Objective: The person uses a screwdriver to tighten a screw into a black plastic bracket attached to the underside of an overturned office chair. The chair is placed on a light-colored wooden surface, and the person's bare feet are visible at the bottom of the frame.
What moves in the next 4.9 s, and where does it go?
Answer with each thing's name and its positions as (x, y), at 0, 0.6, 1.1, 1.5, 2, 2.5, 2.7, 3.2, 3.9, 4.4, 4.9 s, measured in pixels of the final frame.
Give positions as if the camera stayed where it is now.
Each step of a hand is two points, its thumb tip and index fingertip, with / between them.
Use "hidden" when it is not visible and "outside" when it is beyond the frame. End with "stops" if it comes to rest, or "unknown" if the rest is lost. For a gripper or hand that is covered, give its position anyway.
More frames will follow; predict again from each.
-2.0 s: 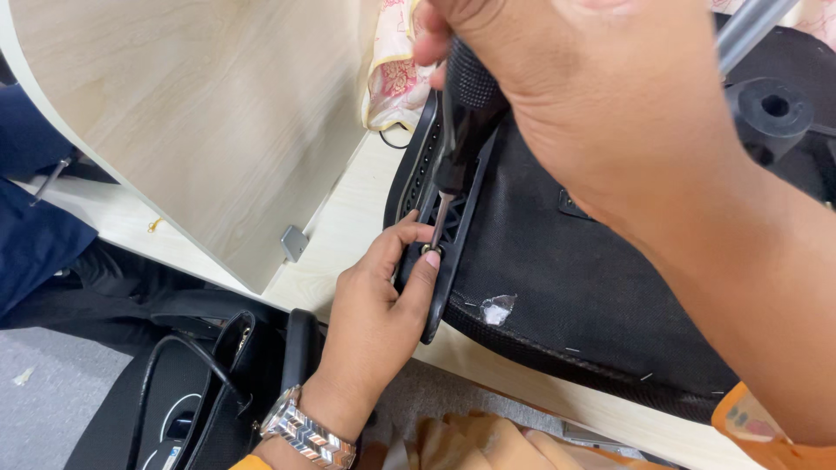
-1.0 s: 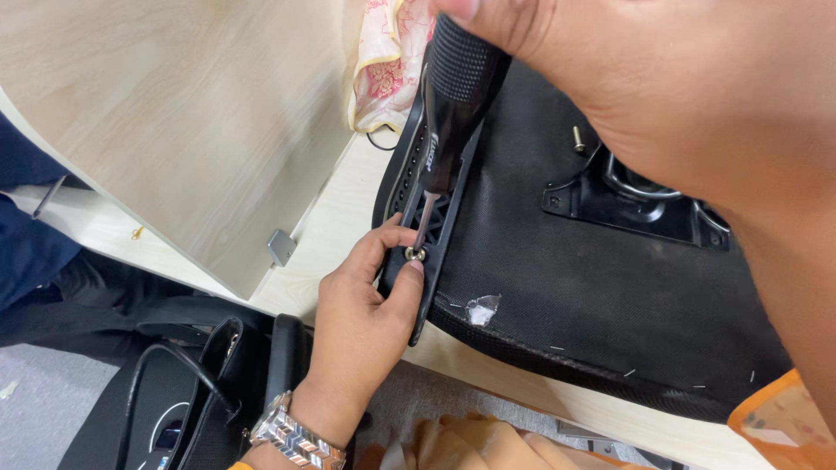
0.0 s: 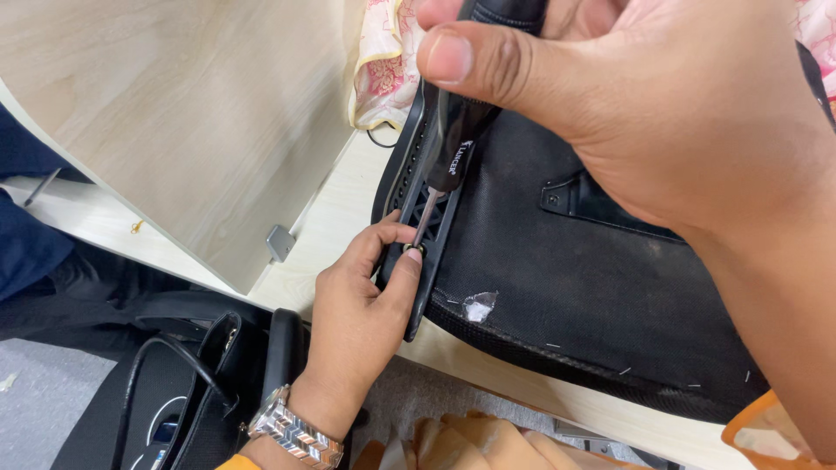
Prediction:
black-handled screwdriver: (464, 124) (508, 134) (525, 132) (545, 107) (542, 159) (475, 100) (483, 102) (515, 93) (491, 144) (478, 119) (482, 115)
left hand: (413, 255)/(410, 241) (436, 251)/(418, 247) (424, 253)/(399, 247) (421, 250)/(394, 254) (424, 252)/(397, 248) (419, 255)/(394, 245) (424, 255)/(404, 249) (420, 256)/(401, 242) (426, 252)/(399, 227) (426, 255)/(402, 221) (418, 247)/(393, 225)
right hand: (445, 61)/(485, 54) (524, 134)/(504, 46) (554, 155)/(538, 64) (552, 148)/(535, 57) (579, 182)/(521, 162) (466, 133)/(434, 41) (504, 121)/(445, 38) (512, 121)/(469, 31) outside/(500, 80) outside/(457, 76) outside/(455, 43)

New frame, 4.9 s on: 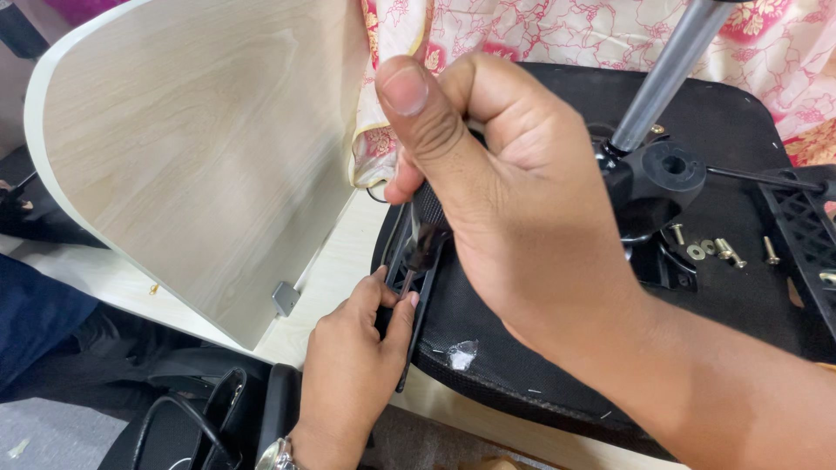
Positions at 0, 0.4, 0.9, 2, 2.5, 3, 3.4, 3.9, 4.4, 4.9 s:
black-handled screwdriver: (428, 215) (420, 237) (417, 261) (453, 232) (444, 267) (435, 198) (448, 210) (469, 220) (476, 211) (450, 195)
left hand: (410, 296)/(389, 277) (425, 293)/(398, 290) (416, 304)/(391, 289) (418, 301)/(398, 290) (419, 300)/(400, 283) (415, 299)/(398, 289) (415, 298)/(394, 284) (417, 299)/(396, 302) (413, 306)/(397, 299) (416, 294)/(391, 295)
right hand: (386, 66)/(409, 162) (386, 64)/(407, 167) (404, 120)/(419, 218) (466, 179)/(437, 210) (452, 220)/(417, 260) (435, 132)/(399, 106) (430, 126)/(414, 195) (464, 174)/(447, 227) (452, 144)/(440, 193) (467, 150)/(408, 154)

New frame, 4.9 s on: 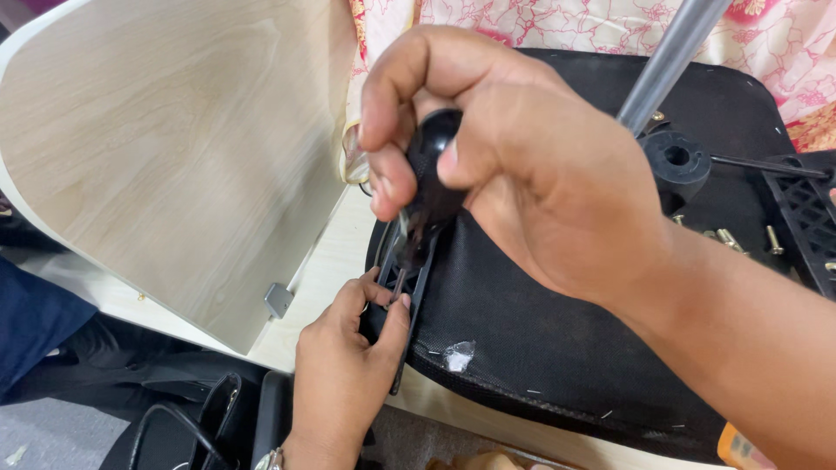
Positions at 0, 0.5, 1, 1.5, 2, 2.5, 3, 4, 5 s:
black-handled screwdriver: (430, 193) (428, 163) (414, 187) (371, 192) (391, 186) (411, 180) (409, 181) (396, 189) (391, 170)
left hand: (407, 294)/(382, 296) (403, 299)/(379, 301) (405, 301)/(386, 288) (397, 297)/(378, 273) (406, 297)/(382, 298) (401, 296)/(381, 305) (401, 299)/(378, 296) (415, 308)/(363, 277) (398, 295)/(380, 287)
right hand: (446, 144)/(382, 151) (417, 203)/(394, 210) (437, 215)/(405, 200) (338, 255)/(333, 152) (383, 228)/(338, 170) (379, 182)/(367, 124) (405, 177)/(390, 111) (385, 189)/(361, 115) (367, 187)/(355, 90)

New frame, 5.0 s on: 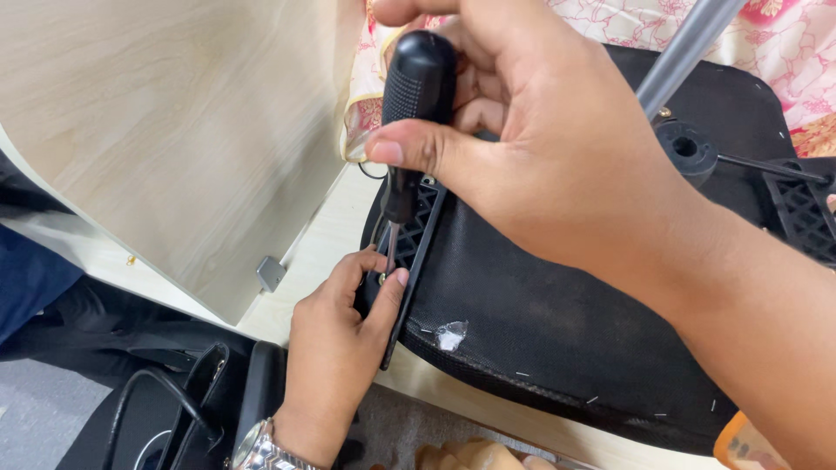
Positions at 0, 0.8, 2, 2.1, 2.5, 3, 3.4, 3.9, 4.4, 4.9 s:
black-handled screwdriver: (413, 131) (432, 141) (406, 219) (396, 223) (387, 221) (424, 209) (363, 225) (413, 181) (417, 174) (387, 189)
left hand: (400, 274)/(381, 265) (404, 277)/(393, 264) (406, 285)/(402, 270) (406, 285)/(402, 271) (406, 286)/(398, 272) (406, 280)/(399, 268) (407, 284)/(393, 274) (398, 279)/(382, 273) (404, 281)/(380, 282) (399, 282)/(379, 282)
right hand: (386, 147)/(382, 37) (427, 169)/(399, 72) (320, 14)/(457, 153) (308, 42)/(465, 152) (266, 112)/(361, 148) (392, 40)/(399, 157) (247, 61)/(341, 160) outside/(416, 63) outside/(391, 143) (360, 117)/(334, 83)

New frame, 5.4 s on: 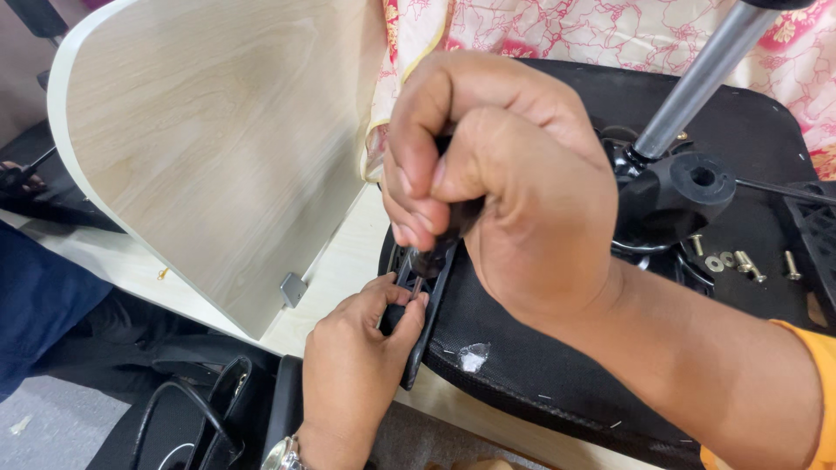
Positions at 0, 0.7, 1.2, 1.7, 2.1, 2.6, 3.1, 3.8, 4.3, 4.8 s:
black-handled screwdriver: (453, 222) (449, 190) (433, 197) (437, 176) (433, 171) (436, 164) (426, 173) (464, 181) (462, 159) (474, 182)
left hand: (421, 300)/(399, 299) (414, 297)/(395, 299) (420, 293)/(399, 286) (417, 294)/(398, 280) (415, 295)/(396, 292) (412, 297)/(395, 288) (412, 293)/(396, 290) (386, 209)/(433, 216) (428, 248)/(455, 229) (432, 260)/(439, 243)
right hand: (456, 172)/(429, 186) (410, 173)/(431, 86) (426, 227)/(399, 178) (431, 192)/(380, 156) (403, 190)/(391, 118) (433, 169)/(411, 97) (431, 193)/(401, 135) (512, 79)/(496, 161) (486, 97)/(457, 125) (497, 98)/(487, 148)

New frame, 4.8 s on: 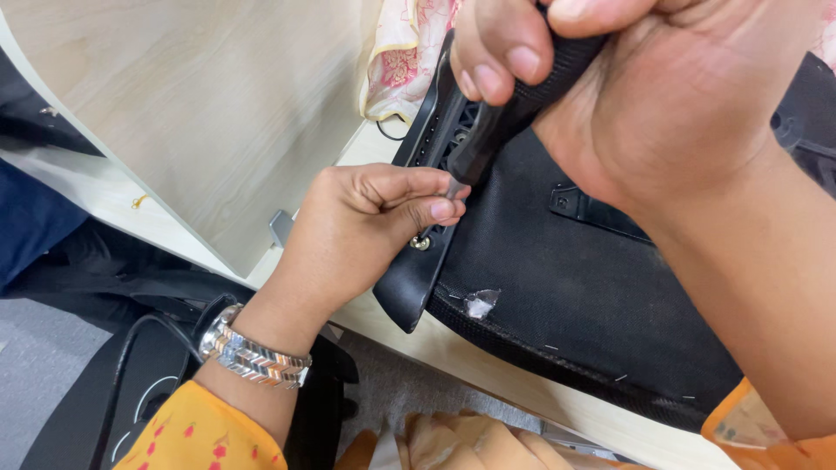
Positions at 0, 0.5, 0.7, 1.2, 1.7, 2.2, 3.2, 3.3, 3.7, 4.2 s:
black-handled screwdriver: (512, 111) (480, 92) (491, 93) (482, 170) (486, 112) (500, 112) (537, 91) (541, 91) (556, 122) (571, 95)
left hand: (448, 206)/(456, 189) (445, 202)/(447, 182) (444, 202)/(448, 181) (429, 217)/(440, 204) (423, 212)/(437, 197) (421, 214)/(435, 201) (442, 233)/(452, 217) (445, 231)/(453, 215) (439, 239)/(449, 225) (433, 245)/(402, 240)
right hand: outside/(546, 55) outside/(561, 67) outside/(583, 83) outside/(607, 97) (481, 24)/(509, 59) (488, 103)/(458, 73) (511, 79)/(518, 17) (517, 61)/(548, 12) (538, 168)/(529, 89) (580, 146)/(543, 62)

